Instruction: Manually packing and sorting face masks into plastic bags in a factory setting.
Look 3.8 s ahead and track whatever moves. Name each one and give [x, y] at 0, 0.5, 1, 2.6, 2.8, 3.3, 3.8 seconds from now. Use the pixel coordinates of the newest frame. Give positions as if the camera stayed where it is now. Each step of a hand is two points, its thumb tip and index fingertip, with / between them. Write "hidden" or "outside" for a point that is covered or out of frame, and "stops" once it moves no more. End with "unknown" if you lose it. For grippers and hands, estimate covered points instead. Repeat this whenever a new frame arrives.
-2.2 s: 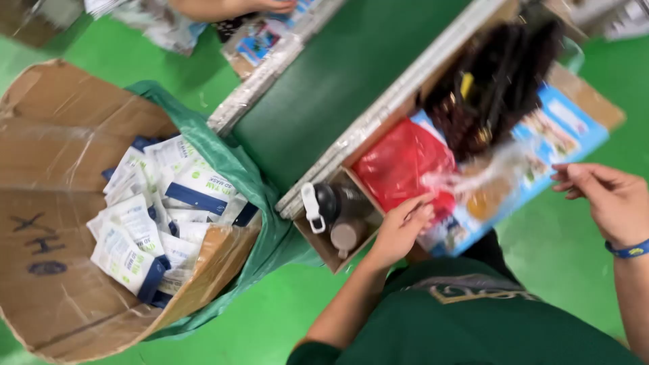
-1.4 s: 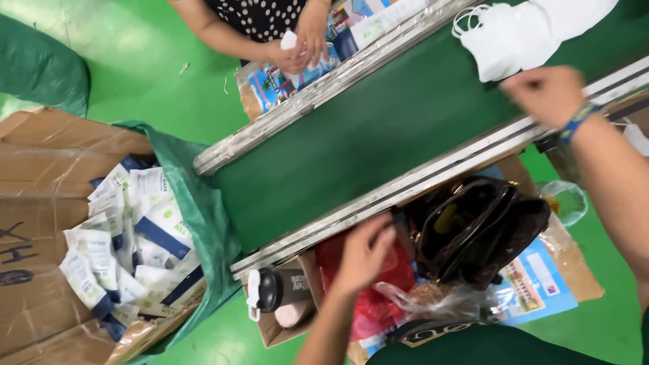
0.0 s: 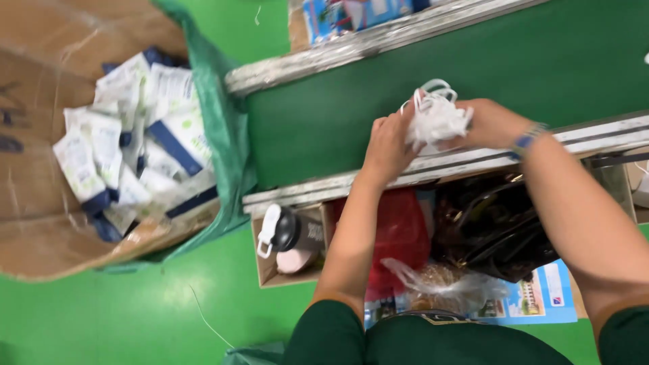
stack of white face masks: [438, 120] [407, 137] [424, 110] [331, 301] [326, 310] [326, 295] [310, 319]
left hand: [411, 149]/[418, 103] [401, 146]/[385, 113] [405, 135]/[389, 100] [325, 294]/[333, 285] [321, 302]/[329, 292] [318, 292]/[327, 284] [301, 317]/[306, 306]
right hand: [443, 146]/[436, 120] [422, 146]/[413, 107] [435, 123]/[434, 101] [495, 65]/[493, 73] [510, 36]/[506, 39] unknown

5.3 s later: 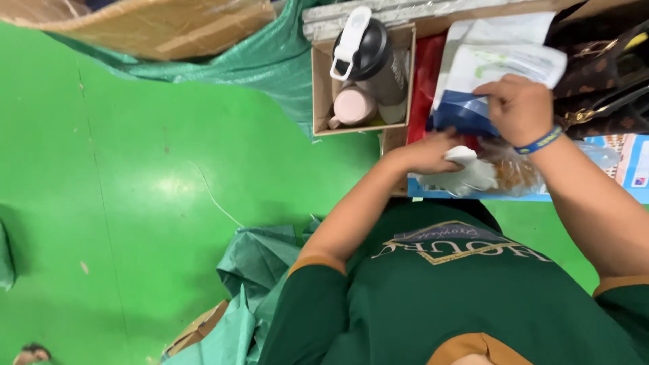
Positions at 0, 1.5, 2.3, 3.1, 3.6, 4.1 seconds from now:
white and blue mask pouch: [497, 83] [469, 101] [513, 184] [597, 192] outside outside
left hand: [453, 174]/[453, 159] [444, 135]/[465, 127] [526, 228]/[527, 164] [569, 228]/[551, 208] [384, 13]/[409, 14] outside
right hand: [489, 97]/[476, 97] [446, 181]/[432, 150] [541, 191]/[536, 179] unknown

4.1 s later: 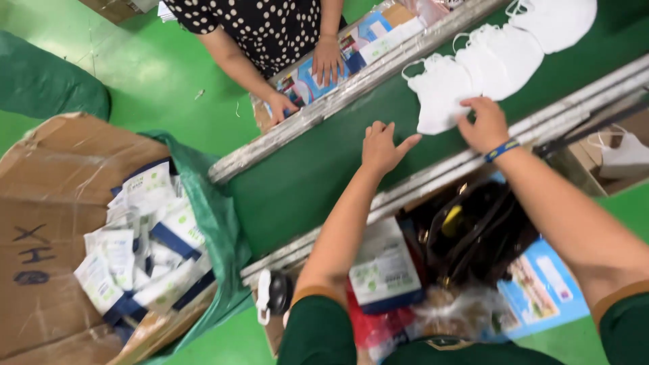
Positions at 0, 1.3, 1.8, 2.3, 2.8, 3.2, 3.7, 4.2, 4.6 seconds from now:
stack of white face masks: [442, 94] [387, 161] [391, 173] [412, 192] [429, 328] [433, 328] [437, 335] [443, 358] [431, 357]
left hand: [418, 138]/[395, 126] [386, 180]/[363, 150] [395, 196]/[368, 160] [392, 216]/[379, 191] [423, 331]/[424, 320] [425, 331]/[426, 317] [432, 322]/[409, 284] [445, 361]/[429, 340] [435, 355]/[427, 327]
right hand: [456, 116]/[462, 102] [405, 168]/[398, 156] [400, 179]/[393, 162] [426, 214]/[416, 203] [412, 278]/[412, 276] [412, 273]/[414, 269] [419, 293]/[420, 285] [420, 295]/[419, 292] [403, 312]/[393, 305]

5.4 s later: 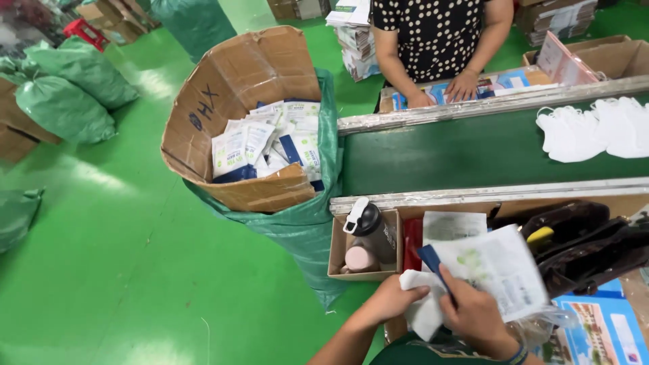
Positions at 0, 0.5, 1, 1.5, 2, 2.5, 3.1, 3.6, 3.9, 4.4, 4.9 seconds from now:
stack of white face masks: [426, 302] [450, 292] [426, 298] [419, 299] hidden hidden hidden hidden hidden hidden hidden
white and blue mask pouch: [487, 272] [503, 243] [452, 264] [428, 270] [444, 344] [431, 297] [450, 316] [486, 307] [490, 317] [505, 306] [245, 91]
left hand: [427, 291]/[430, 287] [445, 284]/[447, 276] [422, 287]/[425, 277] [421, 291]/[442, 284] [435, 350]/[440, 346] [435, 282]/[420, 250] [439, 307]/[428, 303] [460, 310]/[449, 300] [458, 318]/[450, 294] [465, 300]/[466, 293] [373, 219]/[377, 209]
right hand: [443, 295]/[440, 266] [474, 271]/[470, 247] [437, 309]/[432, 276] [426, 305]/[422, 275] [463, 345]/[453, 325] [449, 287]/[449, 285] [483, 297]/[475, 289] [491, 303]/[488, 293] [493, 303]/[489, 296] [522, 283]/[518, 280] [566, 250]/[559, 259]

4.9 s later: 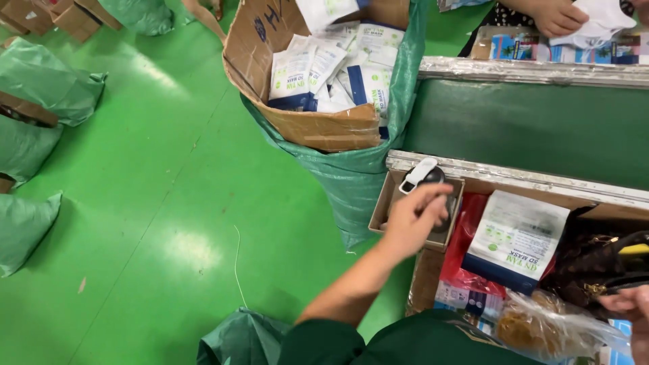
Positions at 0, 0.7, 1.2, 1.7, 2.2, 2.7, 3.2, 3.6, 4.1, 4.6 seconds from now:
stack of white face masks: hidden outside outside outside outside [606, 188] [600, 201] [602, 193] [593, 193] outside
white and blue mask pouch: [330, 10] [342, 55] stops
left hand: [442, 201]/[450, 191] [467, 202]/[471, 196] outside/[625, 160] outside [628, 201]/[648, 142] [595, 205]/[583, 166] [582, 206]/[584, 172] [581, 206]/[580, 172] [575, 197]/[573, 179] [634, 224]/[639, 206]
right hand: [641, 297]/[627, 303] outside outside outside outside [606, 208]/[612, 183] [605, 202]/[599, 189] [613, 195]/[604, 181] [598, 203]/[599, 187] outside/[633, 210]

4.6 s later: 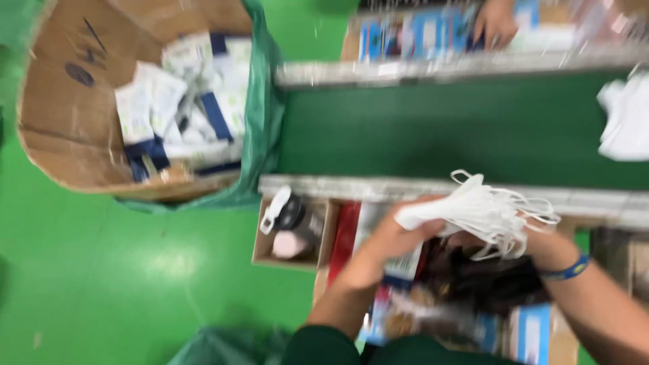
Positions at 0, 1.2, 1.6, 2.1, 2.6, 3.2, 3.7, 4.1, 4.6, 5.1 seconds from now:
stack of white face masks: [475, 211] [447, 282] [444, 283] [445, 279] [428, 243] [424, 262] [424, 258] [419, 254] [414, 242] hidden
white and blue mask pouch: hidden hidden hidden hidden [482, 211] [484, 196] [499, 222] [493, 223] [467, 221] [446, 230]
left hand: [439, 220]/[445, 198] [442, 281]/[446, 266] [438, 283]/[440, 270] [442, 280]/[447, 262] [418, 234]/[423, 227] [417, 248]/[421, 237] [418, 244]/[421, 226] [424, 242]/[424, 232] [429, 241]/[425, 225] [440, 241]/[451, 233]
right hand: [476, 194]/[465, 188] [448, 236]/[447, 233] [447, 239]/[442, 228] [447, 226]/[439, 216] [455, 221]/[448, 218] [447, 232]/[439, 213] [451, 250]/[447, 223] [439, 262]/[437, 235] [433, 264]/[429, 235] [432, 279]/[419, 251]

